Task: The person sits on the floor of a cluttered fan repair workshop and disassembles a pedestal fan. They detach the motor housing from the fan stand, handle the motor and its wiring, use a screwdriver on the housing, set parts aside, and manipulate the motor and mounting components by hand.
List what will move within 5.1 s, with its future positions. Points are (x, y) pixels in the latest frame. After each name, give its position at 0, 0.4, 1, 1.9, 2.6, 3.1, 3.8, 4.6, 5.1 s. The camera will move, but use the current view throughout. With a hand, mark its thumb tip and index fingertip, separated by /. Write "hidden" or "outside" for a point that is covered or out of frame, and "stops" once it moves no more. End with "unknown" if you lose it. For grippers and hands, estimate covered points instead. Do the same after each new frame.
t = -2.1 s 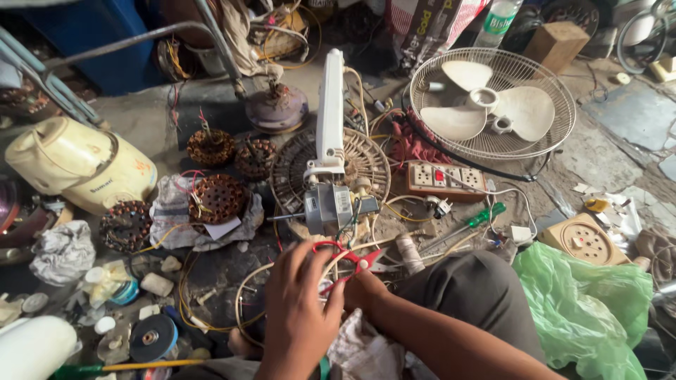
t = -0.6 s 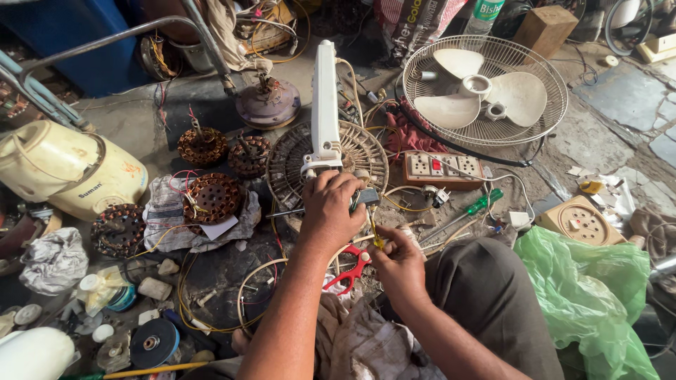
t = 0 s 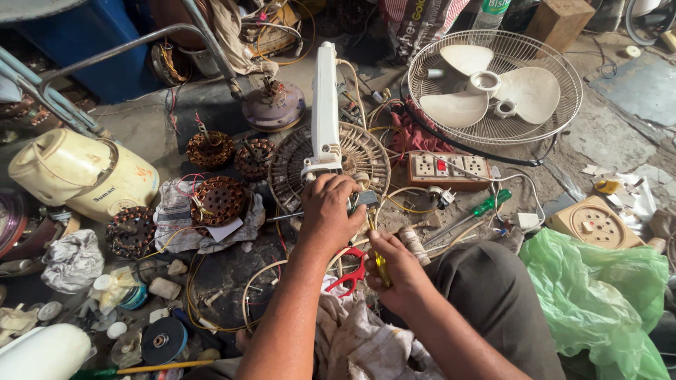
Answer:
yellow-handled screwdriver: (379, 259) (376, 254) (366, 224) (375, 239) hidden hidden hidden hidden hidden
left hand: (363, 208)/(358, 190) (360, 205)/(355, 188) (356, 206)/(350, 188) (346, 192)/(354, 183) (335, 245)/(335, 240) (344, 239)/(340, 238) (337, 253)/(337, 234) (261, 218)/(271, 212) (267, 219)/(272, 213)
right hand: (378, 234)/(375, 236) (383, 232)/(366, 234) (367, 230)/(362, 232) (379, 225)/(371, 224) (349, 255)/(346, 236) (349, 252)/(343, 250) (356, 222)/(357, 228) (376, 231)/(378, 223) (376, 224)/(376, 222)

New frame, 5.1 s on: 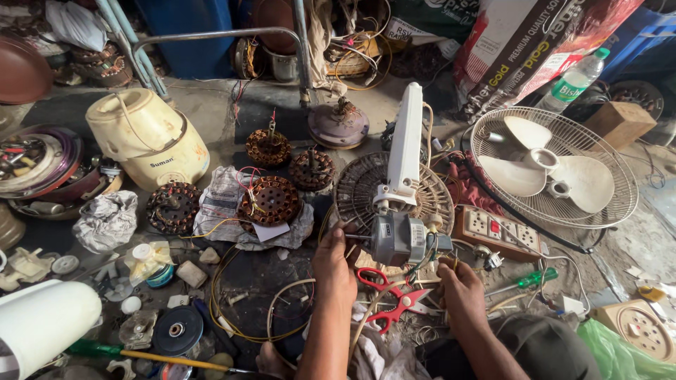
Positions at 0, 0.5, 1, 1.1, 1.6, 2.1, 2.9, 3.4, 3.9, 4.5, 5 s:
left hand: (337, 230)/(342, 225) (339, 230)/(341, 230) (316, 232)/(322, 219) (261, 219)/(264, 212) (278, 273)/(279, 272) (286, 280)/(289, 278) (291, 271)/(290, 270) (351, 295)/(352, 287) (410, 283)/(409, 278) (404, 273)/(402, 275) (387, 263)/(385, 252)
right hand: (442, 265)/(438, 262) (452, 248)/(448, 239) (471, 259)/(471, 265) (452, 278)/(445, 282) (396, 326)/(392, 303) (394, 329)/(387, 305) (396, 329)/(390, 304) (407, 301)/(405, 292) (423, 287)/(422, 282) (420, 294)/(418, 285) (440, 265)/(444, 262)

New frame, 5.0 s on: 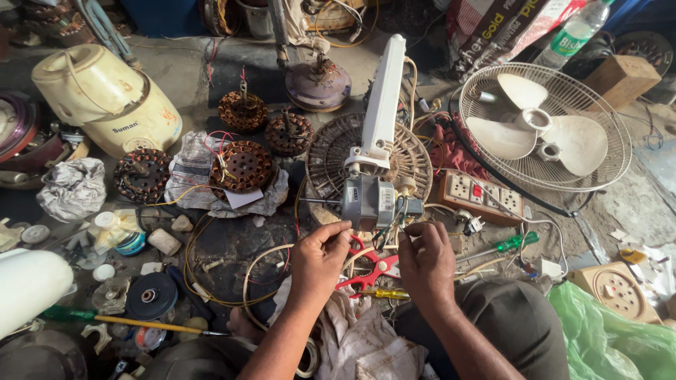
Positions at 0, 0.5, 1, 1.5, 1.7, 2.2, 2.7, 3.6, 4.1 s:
left hand: (347, 233)/(348, 223) (339, 226)/(341, 222) (343, 213)/(341, 213) (350, 212)/(349, 211) (352, 211)/(351, 211) (362, 217)/(357, 213) (358, 214)/(356, 207) stops
right hand: (403, 235)/(407, 231) (391, 228)/(394, 222) (399, 223)/(408, 215) (391, 231)/(407, 200) (389, 232)/(403, 200) (394, 229)/(405, 200) stops

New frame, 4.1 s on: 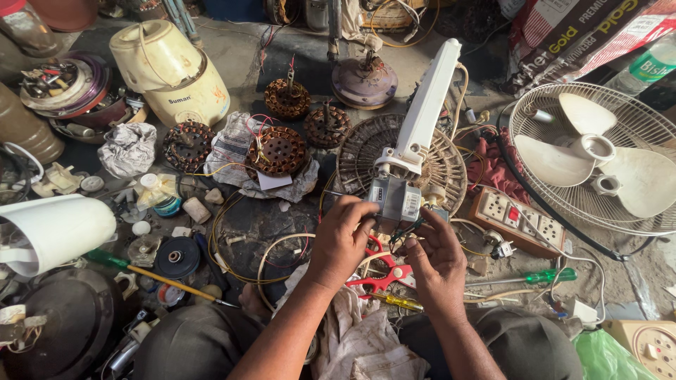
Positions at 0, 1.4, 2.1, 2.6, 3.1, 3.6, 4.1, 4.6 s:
right hand: (410, 240)/(422, 210) (412, 242)/(423, 213) (409, 230)/(411, 219) (406, 230)/(406, 218) stops

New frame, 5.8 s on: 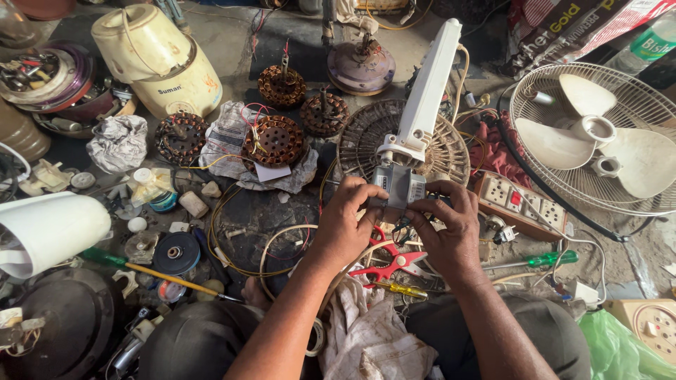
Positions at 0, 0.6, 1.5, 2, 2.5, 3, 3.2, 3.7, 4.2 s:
left hand: (380, 212)/(382, 194) (380, 212)/(380, 194) (249, 218)/(249, 217) (262, 229)/(262, 228) (265, 229)/(262, 221) (347, 242)/(353, 235) (361, 258)/(366, 250) (359, 262)/(353, 258) (351, 221)/(356, 221)
right hand: (408, 215)/(414, 206) (408, 216)/(414, 206) (412, 212)/(415, 205) (414, 213)/(416, 205) (413, 213)/(415, 206) (390, 253)/(385, 247) (376, 262)/(373, 267) (369, 279)/(373, 274) (476, 207)/(475, 193)

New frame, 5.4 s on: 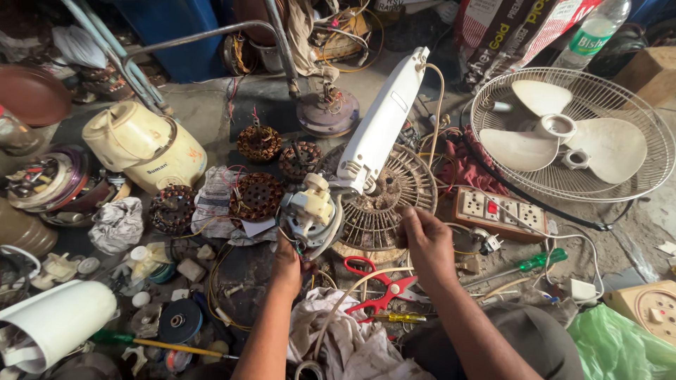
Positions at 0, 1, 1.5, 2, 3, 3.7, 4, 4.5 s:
grey fan motor with white stand arm: (343, 180) (351, 186) (361, 189) (360, 184) (361, 167) (381, 188) (398, 199) (424, 203)
left hand: (282, 224)/(308, 230) (284, 226)/(310, 223) (287, 221)/(312, 213) (285, 222)/(316, 222) (302, 201)/(324, 234) (340, 225)/(332, 237) (396, 267)/(353, 249) (312, 238)/(315, 224)
right hand: (401, 212)/(395, 206) (350, 228)/(348, 218) (382, 225)/(379, 220) (351, 211)/(352, 202) (367, 217)/(360, 198) (414, 218)/(386, 219) (427, 234)/(394, 238) (450, 245)/(404, 241)

